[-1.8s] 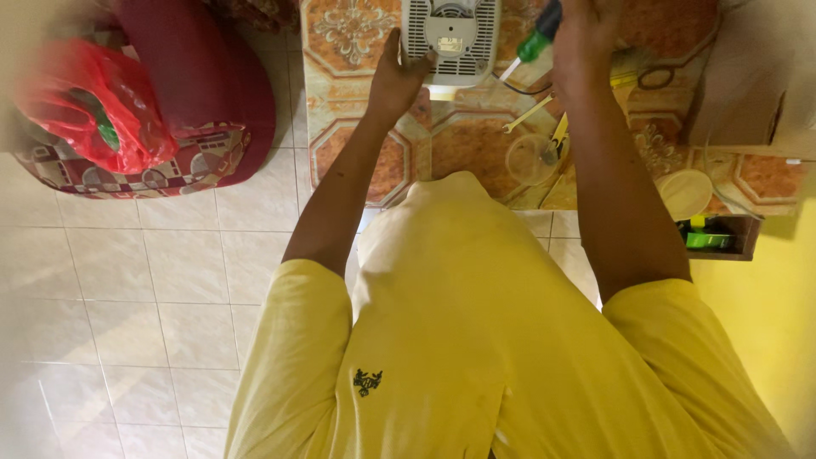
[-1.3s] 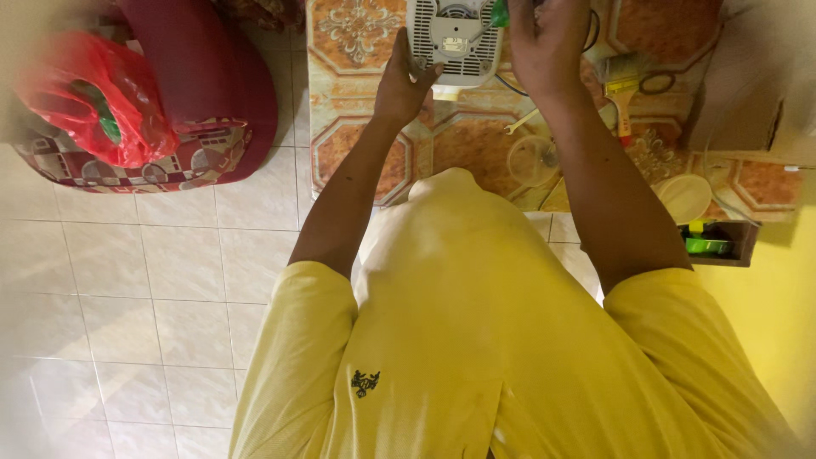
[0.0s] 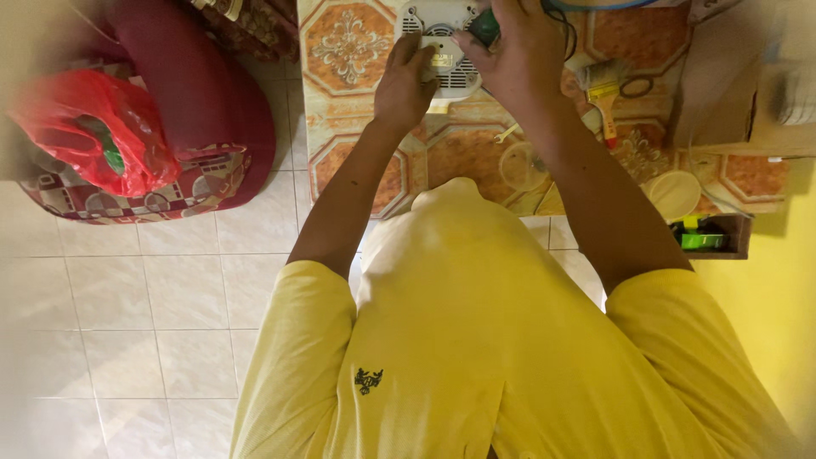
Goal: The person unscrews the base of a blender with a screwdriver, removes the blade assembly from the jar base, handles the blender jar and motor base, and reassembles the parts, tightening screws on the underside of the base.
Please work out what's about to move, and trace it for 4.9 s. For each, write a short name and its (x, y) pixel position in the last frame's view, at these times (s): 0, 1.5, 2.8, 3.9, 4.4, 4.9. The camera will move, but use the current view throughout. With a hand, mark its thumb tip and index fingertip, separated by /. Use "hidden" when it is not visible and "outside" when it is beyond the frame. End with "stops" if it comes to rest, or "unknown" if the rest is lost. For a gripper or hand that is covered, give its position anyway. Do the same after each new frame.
white blender motor base: (441, 47) (439, 47) (430, 53) (428, 56) (426, 53) (418, 55)
green-handled screwdriver: (482, 27) (468, 33) (439, 30) (434, 32) (432, 27) (429, 25)
left hand: (435, 84)/(433, 48) (434, 83)/(425, 41) (439, 84)/(415, 66) stops
right hand: (458, 36)/outside (471, 41)/(467, 5) (424, 39)/(428, 7) (431, 39)/(435, 15) (421, 32)/(428, 6) (426, 34)/(429, 2)

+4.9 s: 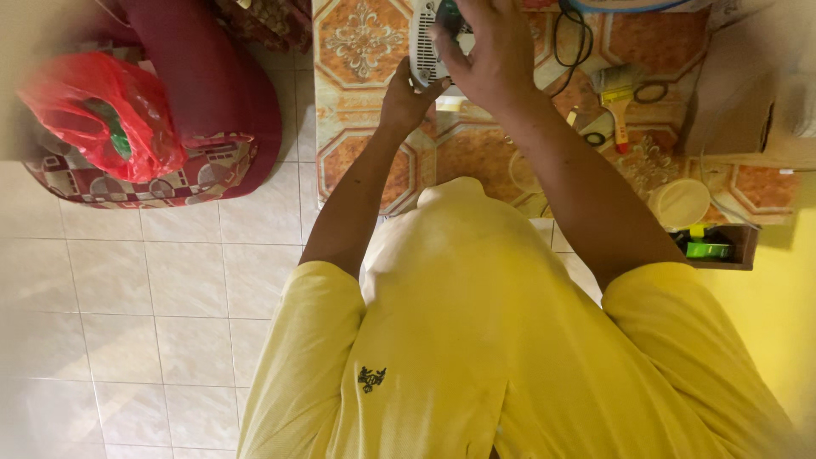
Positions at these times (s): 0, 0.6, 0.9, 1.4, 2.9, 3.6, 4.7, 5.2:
white blender motor base: (431, 51) (443, 63) (444, 61) (444, 60) (448, 49) (448, 57) stops
left hand: (449, 81)/(425, 63) (441, 63)/(436, 41) (442, 57)/(439, 47) (439, 56)/(433, 52) (435, 54)/(431, 50) (444, 53)/(435, 49) (441, 56)/(436, 50) (436, 55)/(433, 49)
right hand: (443, 30)/outside (444, 35)/(442, 3) (441, 32)/(443, 1) (445, 26)/outside (436, 39)/outside (455, 19)/outside (461, 17)/outside (447, 20)/outside

